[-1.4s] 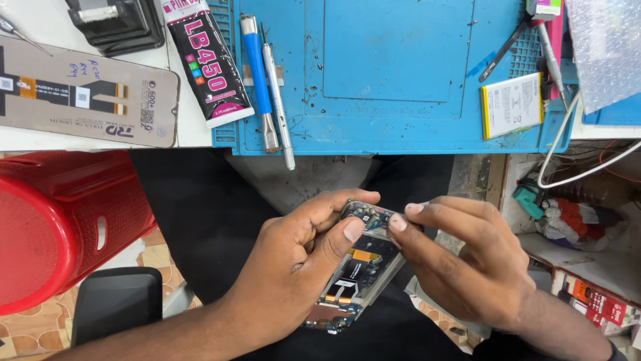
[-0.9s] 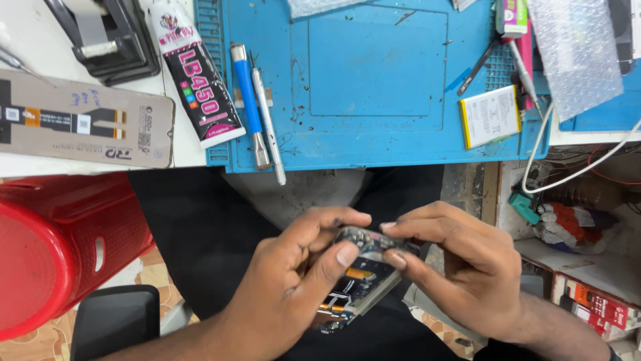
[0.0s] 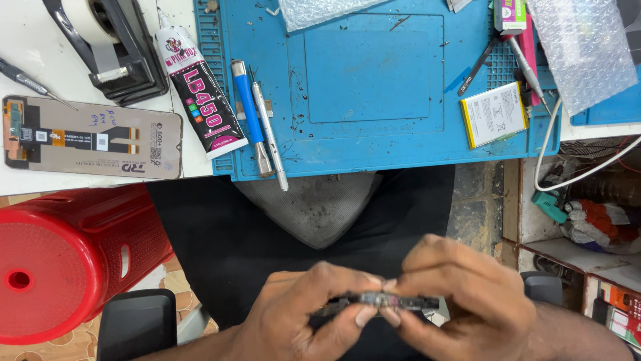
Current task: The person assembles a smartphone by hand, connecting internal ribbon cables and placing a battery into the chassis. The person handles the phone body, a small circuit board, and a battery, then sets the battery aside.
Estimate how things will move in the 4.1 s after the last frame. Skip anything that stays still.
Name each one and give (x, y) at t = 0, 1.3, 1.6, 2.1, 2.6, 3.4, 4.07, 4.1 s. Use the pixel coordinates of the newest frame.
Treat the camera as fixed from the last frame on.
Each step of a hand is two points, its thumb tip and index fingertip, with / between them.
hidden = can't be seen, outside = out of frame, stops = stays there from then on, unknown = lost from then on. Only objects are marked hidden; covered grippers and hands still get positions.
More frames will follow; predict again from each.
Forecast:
opened smartphone chassis: (373, 306) (322, 283) (323, 286) (320, 277) (332, 274) (337, 268) (345, 262) (346, 264)
left hand: (366, 305)/(369, 278) (316, 272)/(329, 259) (318, 280)/(325, 270) (321, 273)/(319, 266) (321, 258)/(327, 241) (330, 243)/(342, 209) (341, 262)/(353, 229) (342, 264)/(353, 231)
right hand: (386, 301)/(399, 277) (349, 275)/(355, 252) (344, 286)/(352, 262) (331, 279)/(341, 247) (338, 255)/(345, 233) (353, 237)/(351, 211) (358, 245)/(374, 218) (358, 245)/(374, 218)

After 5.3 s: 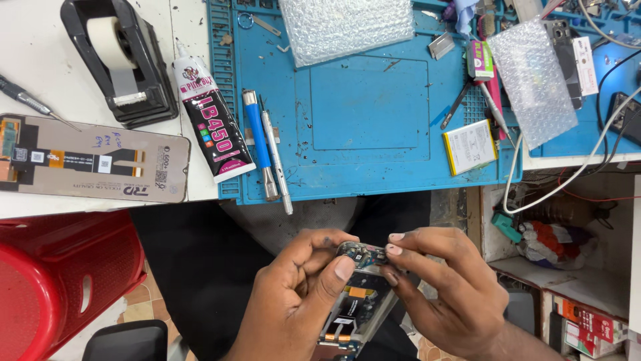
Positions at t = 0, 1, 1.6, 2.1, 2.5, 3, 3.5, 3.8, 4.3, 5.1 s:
opened smartphone chassis: (356, 303) (367, 306) (366, 301) (366, 305) (361, 310) (352, 329) (360, 350) (362, 349) (364, 347) (361, 335)
left hand: (344, 263)/(352, 245) (354, 278)/(363, 255) (359, 281)/(365, 270) (365, 300)/(369, 282) (362, 305)/(366, 288) (341, 261)/(354, 247) (354, 288)/(371, 259) (360, 294)/(378, 264) (361, 289)/(381, 255) (361, 291)/(378, 269)
right hand: (382, 264)/(395, 246) (391, 282)/(406, 265) (385, 292)/(405, 281) (383, 299)/(399, 276) (378, 298)/(392, 282) (384, 286)/(379, 254) (397, 300)/(392, 274) (420, 309)/(405, 282) (413, 314)/(409, 285) (413, 307)/(399, 278)

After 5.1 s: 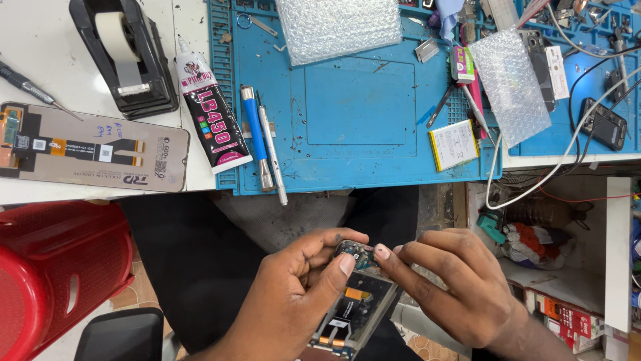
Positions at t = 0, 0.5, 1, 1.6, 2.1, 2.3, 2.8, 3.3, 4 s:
opened smartphone chassis: (349, 303) (352, 305) (355, 303) (344, 305) (334, 302) (326, 285) (309, 255) (310, 244) (269, 233)
left hand: (348, 263)/(364, 246) (347, 269)/(360, 250) (349, 278)/(359, 252) (345, 264)/(353, 248) (333, 245)/(343, 230) (314, 226)/(321, 211) (282, 207)/(286, 195) (285, 194)/(286, 187) (269, 191)/(268, 188)
right hand: (395, 277)/(382, 249) (391, 272)/(389, 248) (385, 270)/(383, 252) (386, 266)/(370, 252) (381, 254)/(360, 225) (344, 286)/(330, 282) (354, 290)/(342, 294) (366, 285)/(360, 294) (370, 272)/(354, 285)

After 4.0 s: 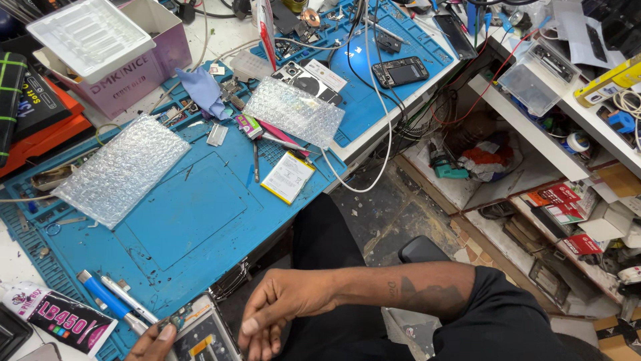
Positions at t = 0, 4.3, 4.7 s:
opened smartphone chassis: (203, 343) hidden (283, 280)
small black speaker cover board: hidden (431, 18) (383, 99)
left hand: (176, 311)/(180, 307) (206, 246)/(206, 243) (241, 247)/(248, 245)
right hand: (249, 323)/(250, 342) outside (391, 83)/(386, 88)

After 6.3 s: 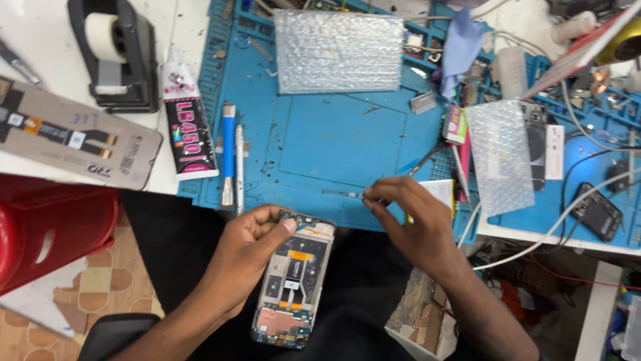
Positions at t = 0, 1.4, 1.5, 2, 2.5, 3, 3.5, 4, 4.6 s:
small black speaker cover board: (346, 195) (332, 203) (334, 203) (338, 205) (339, 207) (311, 223) stops
right hand: (366, 208)/(369, 195) (361, 210)/(351, 207) (362, 210)/(352, 207) (366, 211)/(356, 211) (363, 217)/(356, 209) (335, 243)/(337, 232) (335, 245)/(331, 230) (334, 245)/(334, 233) (338, 249)/(334, 235)

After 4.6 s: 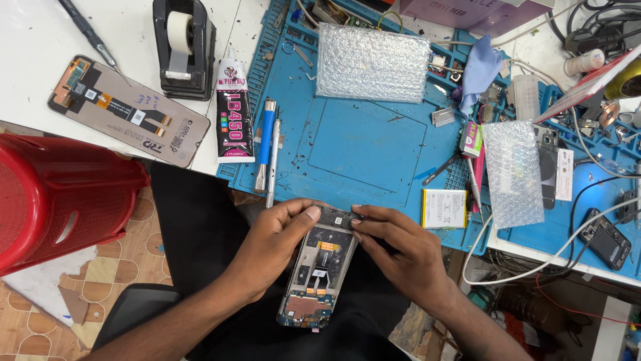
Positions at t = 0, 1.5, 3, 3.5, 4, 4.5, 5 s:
opened smartphone chassis: (317, 268) (331, 267) (325, 289) stops
small black speaker cover board: (335, 218) (351, 237) (349, 244) (342, 231) (349, 231) (359, 239) (360, 239)
left hand: (314, 212)/(332, 220) (330, 244)/(346, 229) (327, 241)/(346, 239) (327, 242)/(341, 222) (331, 247)/(344, 228) (331, 244)/(345, 226) (332, 245)/(347, 224)
right hand: (359, 238)/(356, 224) (374, 244)/(368, 229) (345, 251)/(344, 233) (354, 252)/(351, 219) (348, 264)/(331, 231) (359, 261)/(362, 226) (356, 260)/(344, 233)

